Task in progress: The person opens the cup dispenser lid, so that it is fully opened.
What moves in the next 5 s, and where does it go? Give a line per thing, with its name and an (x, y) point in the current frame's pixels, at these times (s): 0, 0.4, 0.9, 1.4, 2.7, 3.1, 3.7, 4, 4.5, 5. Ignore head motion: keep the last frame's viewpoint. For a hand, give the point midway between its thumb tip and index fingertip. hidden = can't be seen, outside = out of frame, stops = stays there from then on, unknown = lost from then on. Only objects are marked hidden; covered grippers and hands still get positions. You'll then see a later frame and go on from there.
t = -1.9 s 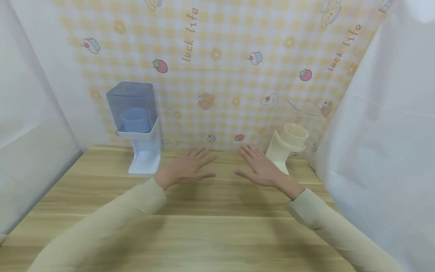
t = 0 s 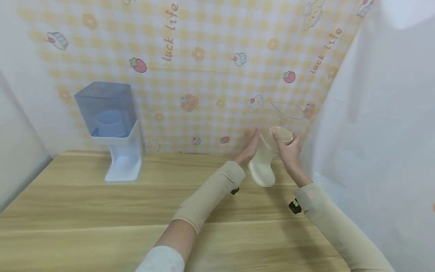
cream cup dispenser stand: (267, 153) (261, 157) (249, 165) (239, 176) (228, 182) (218, 181) stops
clear plastic dispenser lid: (285, 123) (278, 126) (267, 132) (252, 140) (241, 145) (228, 144) stops
left hand: (256, 128) (252, 133) (243, 152) (226, 165) (226, 169) (213, 167) stops
right hand: (286, 132) (280, 134) (267, 141) (254, 150) (243, 147) (232, 143) (227, 140) (230, 140) stops

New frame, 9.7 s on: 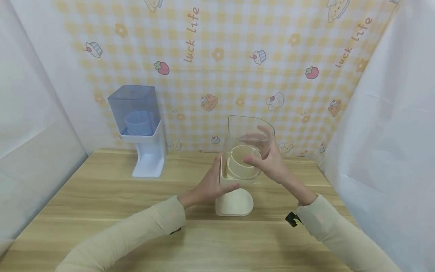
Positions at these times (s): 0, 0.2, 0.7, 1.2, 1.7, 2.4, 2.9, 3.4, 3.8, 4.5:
right hand: (248, 140) (248, 141) (251, 142) (251, 141) (250, 140) (251, 135) (253, 135) stops

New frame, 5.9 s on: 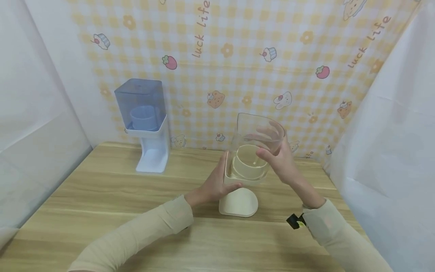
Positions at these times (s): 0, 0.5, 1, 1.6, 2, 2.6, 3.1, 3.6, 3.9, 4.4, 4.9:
clear plastic dispenser lid: (257, 141) (261, 142) (260, 142) (260, 141) (255, 141) (262, 136) (294, 122) (302, 130) (300, 138) (304, 145) (308, 150)
right hand: (260, 133) (265, 135) (264, 135) (262, 134) (257, 133) (269, 128) (308, 110) (310, 124) (310, 131) (317, 139) (320, 144)

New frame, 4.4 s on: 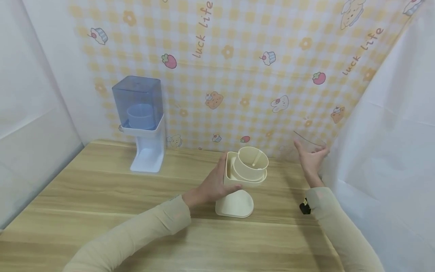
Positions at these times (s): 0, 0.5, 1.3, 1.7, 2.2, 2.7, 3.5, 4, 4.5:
clear plastic dispenser lid: (299, 148) (302, 152) (303, 160) (303, 161) (310, 163) stops
left hand: (235, 170) (235, 170) (236, 169) (236, 169) (237, 169) (230, 171) (226, 192) (220, 177) (223, 162)
right hand: (311, 142) (315, 147) (312, 155) (312, 158) (315, 145) (257, 142) (244, 149) (253, 156) (255, 158)

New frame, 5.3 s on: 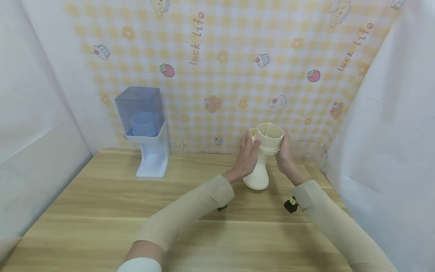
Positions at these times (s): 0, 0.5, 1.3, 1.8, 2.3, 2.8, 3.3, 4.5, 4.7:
cream cup dispenser stand: (263, 155) (271, 153) stops
left hand: (251, 133) (261, 132) (263, 134) (244, 157) (220, 167) (171, 170) (115, 158) (123, 118) (124, 117)
right hand: (275, 131) (284, 130) (293, 134) (297, 154) (257, 163) (222, 154) (190, 138) (162, 118) (163, 118)

